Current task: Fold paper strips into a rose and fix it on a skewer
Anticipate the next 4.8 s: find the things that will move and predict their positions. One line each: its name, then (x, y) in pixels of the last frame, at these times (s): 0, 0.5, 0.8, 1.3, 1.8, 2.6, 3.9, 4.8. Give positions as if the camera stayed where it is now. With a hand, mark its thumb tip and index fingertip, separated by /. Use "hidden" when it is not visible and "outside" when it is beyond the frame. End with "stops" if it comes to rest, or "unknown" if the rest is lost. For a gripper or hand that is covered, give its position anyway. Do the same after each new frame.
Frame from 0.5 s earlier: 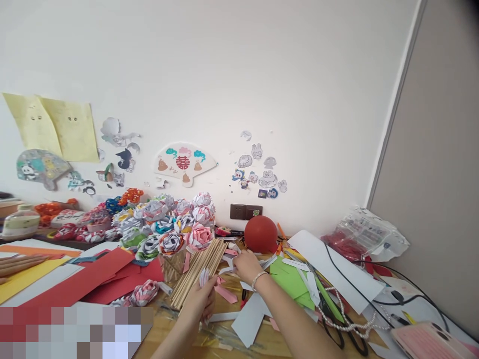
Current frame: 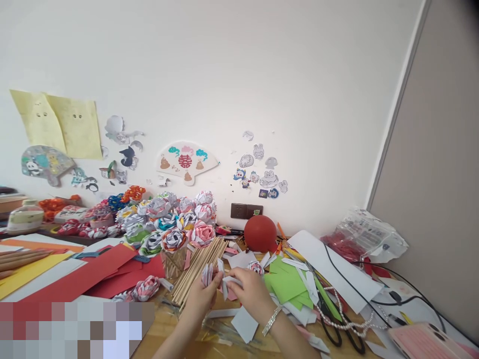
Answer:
bundle of folded pink and white paper strips: (209, 275) (210, 277) (209, 277) (213, 281) (214, 280) (197, 271) (210, 276) (204, 274)
folded white paper strip: (227, 285) (226, 281) (226, 279) (228, 274) (231, 281) (214, 279) (225, 289) hidden
folded pink paper strip: (232, 294) (232, 294) (232, 294) (232, 294) (232, 294) (225, 289) (231, 287) (223, 276)
left hand: (226, 269)/(220, 275) (229, 271)/(226, 275) (227, 270)/(227, 275) (234, 276)/(226, 289) (234, 277)/(230, 286) (209, 265)/(202, 284) (228, 274)/(218, 290) (223, 269)/(219, 280)
right hand: (229, 281)/(227, 282) (233, 276)/(233, 269) (236, 271)/(237, 272) (232, 274)/(229, 269) (233, 275)/(228, 271) (231, 300)/(223, 299) (229, 287)/(219, 282) (234, 281)/(222, 272)

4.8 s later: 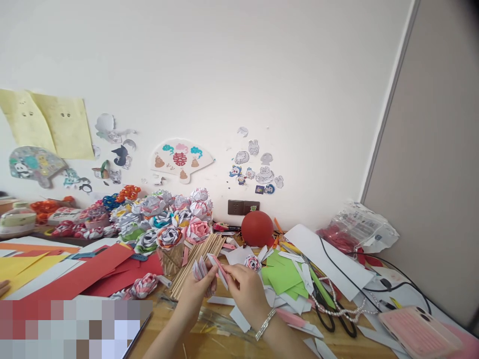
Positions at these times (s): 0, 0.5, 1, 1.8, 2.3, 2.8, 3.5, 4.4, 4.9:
bundle of folded pink and white paper strips: (201, 269) (204, 273) (208, 272) (208, 274) (210, 274) (210, 274) (211, 274) (213, 273) (218, 275)
folded pink paper strip: (219, 270) (217, 272) (217, 281) hidden hidden hidden hidden hidden hidden
folded white paper strip: hidden hidden hidden (248, 265) (245, 258) (245, 261) (230, 270) (234, 267) (227, 277)
right hand: (231, 275)/(219, 267) (224, 285)/(216, 265) (226, 284)/(222, 268) (258, 270)/(250, 267) (249, 265)/(245, 261) (249, 261)/(243, 264) (234, 275)/(232, 275) (241, 269)/(240, 276) (234, 278)/(232, 288)

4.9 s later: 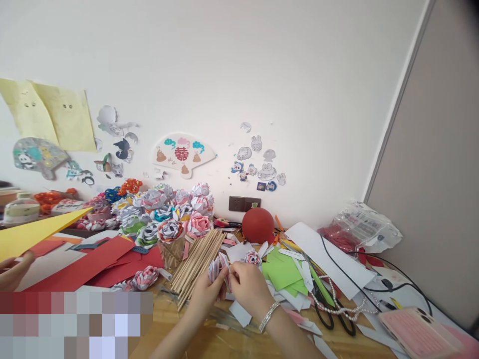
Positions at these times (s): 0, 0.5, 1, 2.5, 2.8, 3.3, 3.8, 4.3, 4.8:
bundle of folded pink and white paper strips: (218, 269) (221, 274) (227, 280) (227, 279) (228, 283) (227, 284) (228, 278) (231, 275) (231, 287)
folded white paper strip: (227, 272) (230, 286) hidden hidden hidden hidden hidden hidden hidden
left hand: (230, 266)/(223, 287) (234, 271)/(227, 287) (242, 279)/(238, 294) (235, 270)/(236, 284) (234, 272)/(234, 287) (233, 271)/(234, 292) (239, 277)/(234, 291) (235, 273)/(237, 282) (237, 273)/(241, 285)
right hand: (234, 273)/(231, 283) (237, 278)/(233, 282) (237, 263)/(239, 273) (236, 270)/(241, 275) (227, 275)/(236, 279) (230, 275)/(231, 273) (229, 278)/(225, 273) (255, 251)/(256, 253) (238, 272)/(238, 269)

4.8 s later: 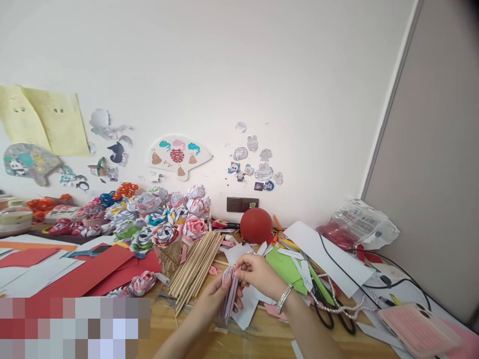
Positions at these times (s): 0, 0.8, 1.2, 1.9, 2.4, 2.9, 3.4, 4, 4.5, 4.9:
bundle of folded pink and white paper strips: (230, 289) (229, 284) (228, 293) (225, 290) (229, 280) (233, 277) (235, 275) (232, 277) stops
left hand: (235, 275)/(239, 287) (236, 280)/(238, 278) (232, 274)/(236, 272) (235, 278)/(240, 272) (238, 283)/(238, 288) (238, 279)/(237, 293) (236, 280)/(241, 276) (231, 278)/(238, 285) (234, 276)/(235, 291) (238, 279)/(239, 289)
right hand: (236, 274)/(236, 271) (234, 277)/(229, 271) (237, 273)/(234, 273) (232, 271)/(230, 266) (230, 280)/(228, 274) (232, 268)/(234, 265) (233, 271)/(235, 270) (232, 256)/(233, 269) (231, 265)/(232, 270) (232, 256)/(235, 267)

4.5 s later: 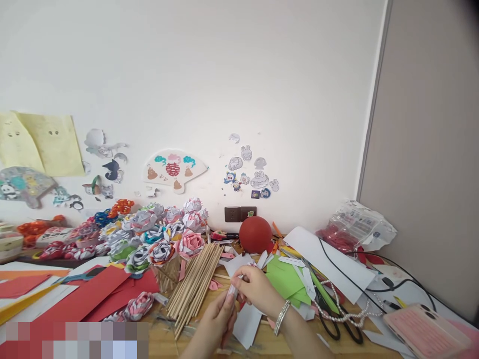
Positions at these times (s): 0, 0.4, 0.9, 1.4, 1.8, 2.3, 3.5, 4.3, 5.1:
left hand: (235, 292)/(237, 308) (238, 295)/(241, 305) (246, 303)/(243, 308) (245, 302)/(242, 307) (246, 303)/(241, 316) (239, 296)/(241, 310) (234, 294)/(239, 295) (231, 295)/(231, 305) (238, 297)/(239, 311)
right hand: (231, 280)/(232, 285) (232, 270)/(235, 281) (233, 276)/(233, 283) (233, 283)/(235, 288) (234, 283)/(235, 290) (235, 288)/(237, 290) (238, 278)/(237, 287) (239, 285)/(237, 290) (230, 271)/(232, 284)

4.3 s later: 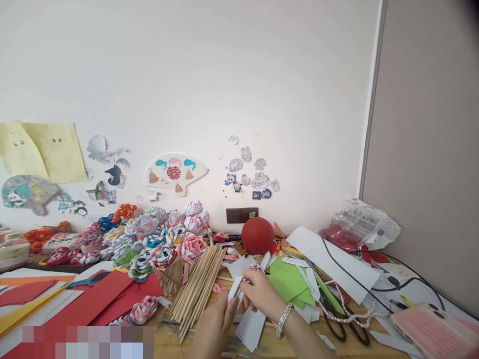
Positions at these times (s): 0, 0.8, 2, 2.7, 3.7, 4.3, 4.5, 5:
bundle of folded pink and white paper strips: (235, 292) (235, 298) (239, 296) (238, 315) (243, 301) (242, 299) (241, 299) (240, 292)
left hand: (234, 298)/(235, 308) (241, 300)/(243, 313) (242, 299)/(246, 310) (235, 306)/(246, 322) (248, 307)/(249, 323) (247, 305)/(249, 315) (247, 307)/(245, 306) (237, 309)/(238, 317)
right hand: (242, 287)/(240, 293) (233, 274)/(235, 287) (239, 282)/(239, 288) (243, 286)/(239, 289) (242, 273)/(246, 282) (240, 270)/(243, 282) (240, 272)/(241, 283) (233, 286)/(240, 288)

